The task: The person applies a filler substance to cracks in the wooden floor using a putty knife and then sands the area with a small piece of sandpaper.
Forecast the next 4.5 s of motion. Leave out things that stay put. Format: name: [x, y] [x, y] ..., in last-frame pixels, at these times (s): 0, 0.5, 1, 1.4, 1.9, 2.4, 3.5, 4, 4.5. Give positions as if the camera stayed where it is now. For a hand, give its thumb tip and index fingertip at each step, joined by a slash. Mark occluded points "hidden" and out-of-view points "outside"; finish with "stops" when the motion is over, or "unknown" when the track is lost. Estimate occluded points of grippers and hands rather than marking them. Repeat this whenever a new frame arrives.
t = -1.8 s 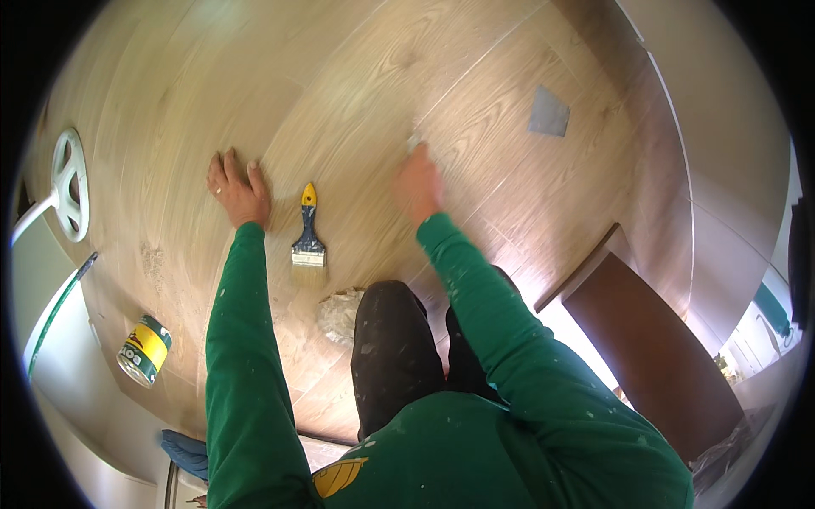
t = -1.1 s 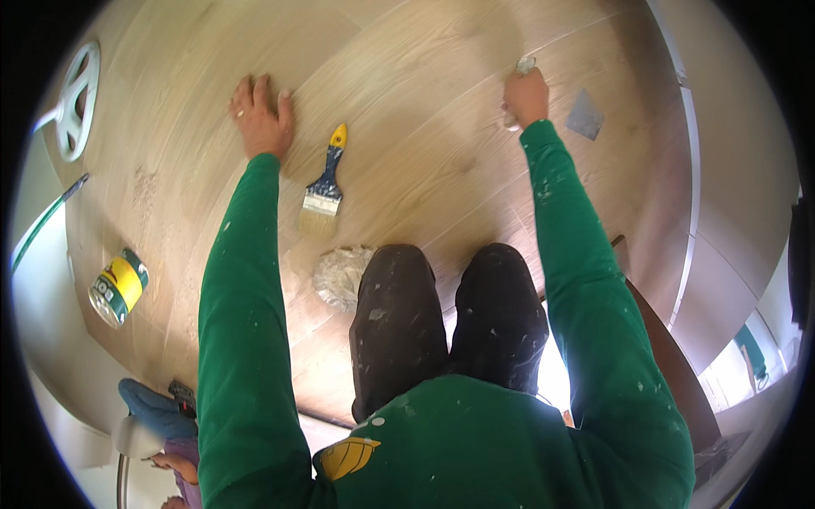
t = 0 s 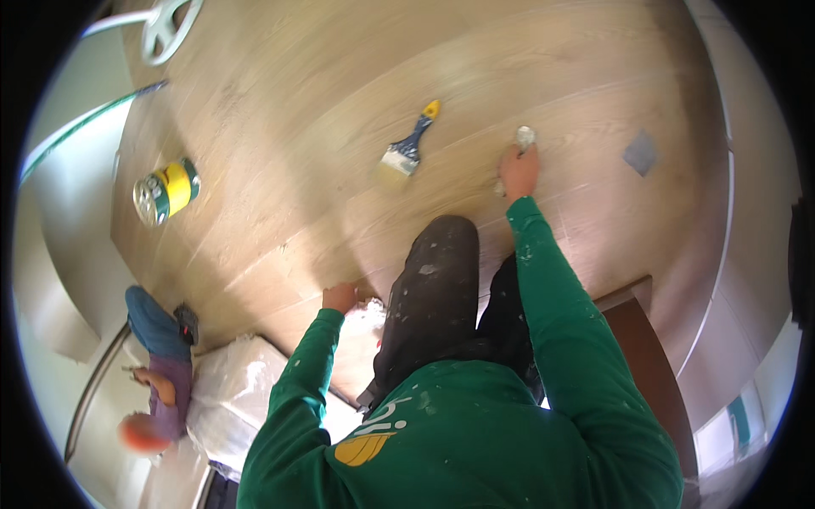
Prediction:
narrow putty knife: [517, 155] [540, 196] [536, 190] [545, 191] [550, 197] [547, 193] [452, 162] [427, 182] [357, 233]
blue and yellow paintbrush: [407, 146] [399, 161] [428, 24] [422, 28] stops
round off-white rag: [365, 316] [361, 317] [361, 317] [363, 321] [360, 321] outside hidden hidden hidden
left hand: [368, 289]/[360, 280] [406, 181]/[387, 151] [438, 51]/[423, 19] [357, 281]/[340, 270] [346, 293]/[334, 288] [354, 22]/outside [338, 90]/[330, 76] stops
right hand: [513, 147]/[515, 150] [543, 180]/[537, 180] [541, 175]/[537, 176] [546, 173]/[543, 176] [552, 178]/[548, 176] [549, 177]/[543, 180] [446, 157]/[459, 158] [424, 179]/[433, 178] [356, 226]/[364, 222]

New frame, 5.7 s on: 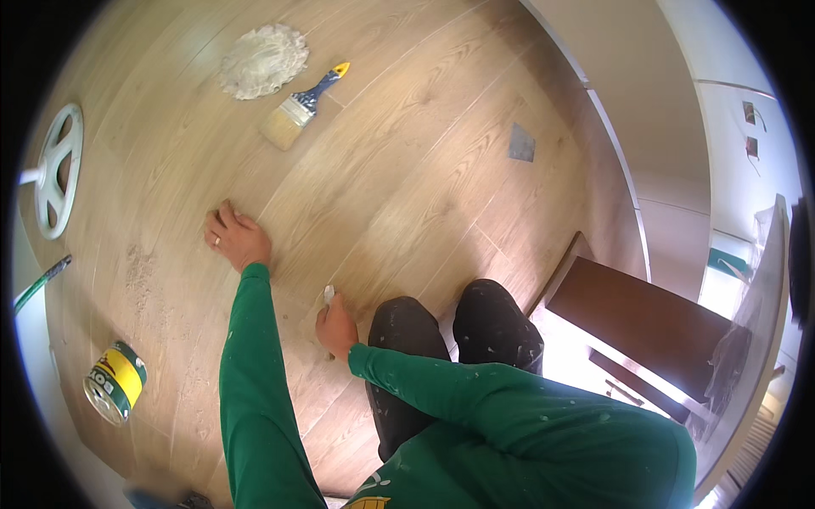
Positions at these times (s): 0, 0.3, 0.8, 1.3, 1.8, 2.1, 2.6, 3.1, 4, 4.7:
narrow putty knife: [330, 303] [321, 316] [435, 229] stops
blue and yellow paintbrush: [303, 106] [303, 106] [303, 106] [295, 107] [560, 42] [554, 57] [552, 68] [553, 81] [502, 88] [546, 79]
left hand: [240, 212]/[226, 199] [244, 203]/[231, 189] [239, 207]/[226, 194] [232, 214]/[219, 203] [344, 39]/[332, 23] [342, 42]/[326, 29] [340, 45]/[327, 34] stops
right hand: [321, 311]/[328, 303] [315, 320]/[317, 311] [412, 195]/[406, 176] [347, 82]/[337, 73] [559, 50]/[565, 48] [560, 59]/[564, 57] [554, 76]/[559, 70] [555, 92]/[561, 84] [521, 95]/[520, 75] [557, 105]/[556, 93]

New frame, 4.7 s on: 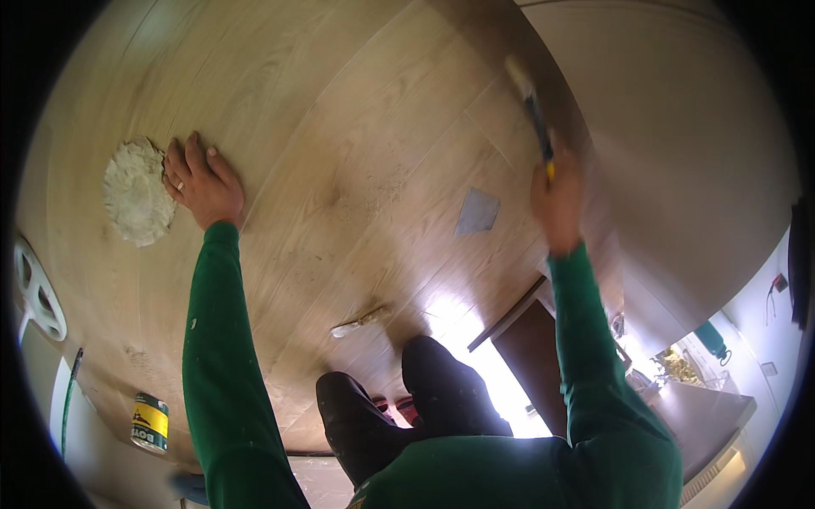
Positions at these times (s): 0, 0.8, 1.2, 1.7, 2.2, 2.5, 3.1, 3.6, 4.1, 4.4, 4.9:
blue and yellow paintbrush: [532, 112] [368, 229] [378, 128] [485, 178] [472, 170] [431, 171] [313, 335] [348, 243] [380, 188] [261, 376] [236, 305]
left hand: [214, 147]/[195, 130] [211, 235]/[189, 210] [355, 378]/[347, 369] [358, 364]/[348, 355] [344, 369]/[334, 362] [345, 368]/[336, 361] [342, 370]/[334, 363] [352, 364]/[345, 359] [349, 369]/[341, 363] stops
right hand: [533, 175]/[539, 150] [405, 260]/[395, 235] [389, 172]/[390, 148] [454, 217]/[455, 201] [484, 188]/[487, 171] [447, 187]/[448, 174] [338, 363]/[336, 351] [353, 281]/[352, 271] [368, 219]/[371, 197] [277, 394]/[271, 386] [249, 335]/[244, 322]

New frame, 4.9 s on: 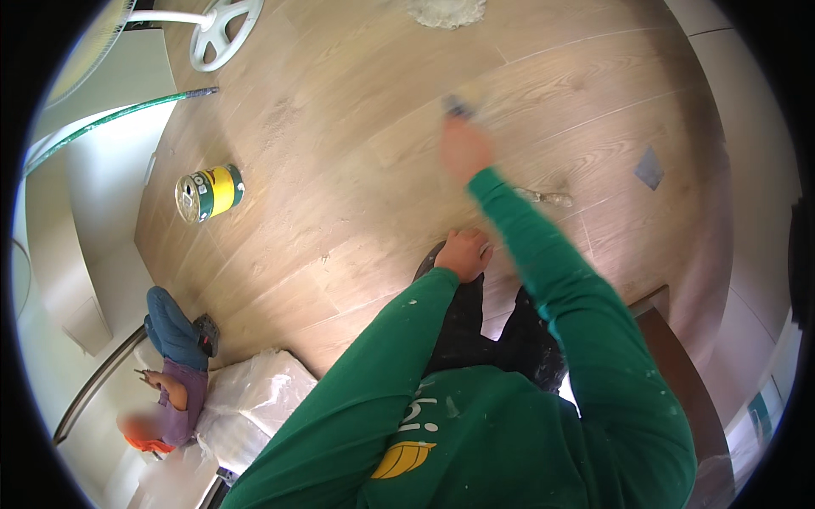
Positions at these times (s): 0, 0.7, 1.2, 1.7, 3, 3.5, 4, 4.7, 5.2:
narrow putty knife: [544, 197] [544, 197] [544, 197] [544, 197] [544, 197] [544, 197] [494, 169] [428, 139] [433, 135]
blue and yellow paintbrush: [458, 109] [508, 160] [561, 153] [502, 160] [612, 187] [621, 228] [613, 228] [482, 227] [418, 219]
left hand: [492, 247]/[486, 241] [493, 247]/[487, 242] [496, 248]/[487, 248] [494, 248]/[485, 248] [495, 242]/[487, 237] [509, 233]/[508, 218] [512, 174]/[509, 161] [443, 141]/[423, 124] [447, 139]/[427, 121]
right hand: [452, 133]/[455, 123] [500, 185]/[502, 180] [541, 183]/[548, 174] [498, 188]/[501, 177] [610, 219]/[615, 202] [618, 238]/[624, 231] [596, 238]/[604, 227] [482, 256]/[484, 239] [422, 247]/[418, 235]

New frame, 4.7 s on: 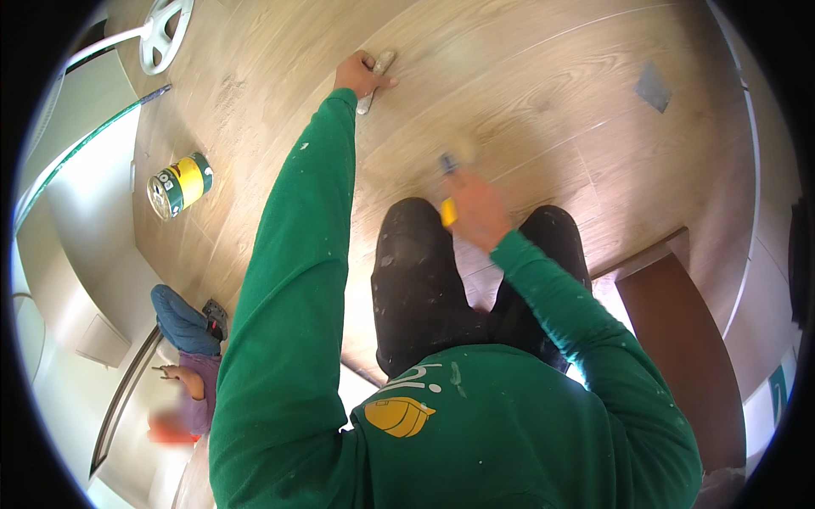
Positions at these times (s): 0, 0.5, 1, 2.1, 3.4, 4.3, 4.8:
narrow putty knife: [376, 81] [380, 78] [376, 81] [379, 77] [730, 106] [740, 92] [737, 94]
blue and yellow paintbrush: [450, 168] [376, 170] [442, 195] [545, 150] [528, 149] stops
left hand: [397, 82]/[371, 68] [400, 78]/[375, 64] [399, 77]/[374, 64] [385, 84]/[363, 73] outside stops
right hand: [452, 201]/[451, 181] [382, 200]/[376, 188] [448, 228]/[443, 208] [560, 153]/[554, 148] [731, 95]/[732, 99] [738, 106]/[738, 93] [731, 114]/[730, 102]

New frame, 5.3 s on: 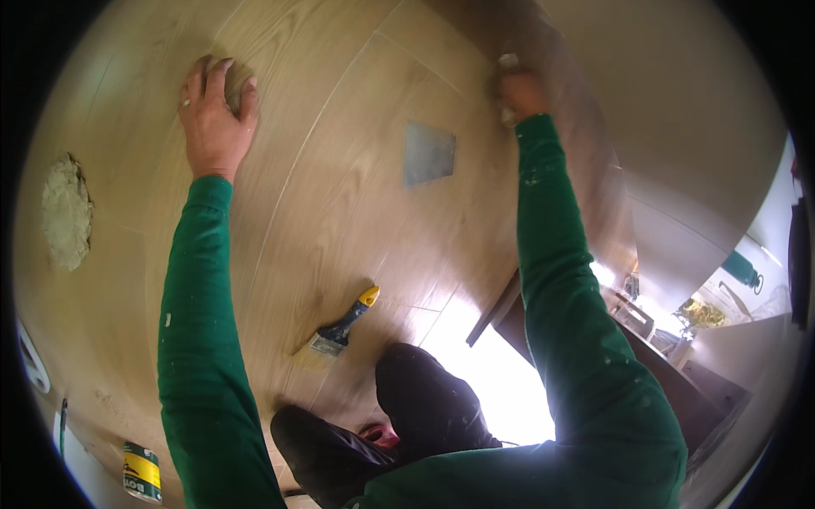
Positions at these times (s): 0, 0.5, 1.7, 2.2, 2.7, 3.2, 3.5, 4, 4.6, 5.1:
narrow putty knife: [508, 79] [469, 127] [426, 147] [387, 23] [394, 33] [476, 90] [484, 95] [428, 24] [394, 34] [412, 73]
flat gray scraper blade: [428, 154] [418, 165] [226, 238] [233, 237] [232, 236] [236, 232] [237, 231] [239, 241] stops
left hand: [258, 78]/[235, 58] [404, 184]/[405, 143] [237, 257]/[208, 232] [245, 257]/[215, 231] [243, 257]/[213, 230] [244, 255]/[214, 228] [247, 255]/[217, 228] [250, 265]/[220, 238] stops
right hand: [501, 91]/[505, 87] [463, 127]/[469, 118] [439, 165]/[429, 148] [401, 27]/[386, 13] [420, 40]/[396, 26] [490, 100]/[475, 86] [493, 97]/[483, 87] [441, 22]/[429, 13] [408, 36]/[401, 28] [396, 46]/[392, 54]

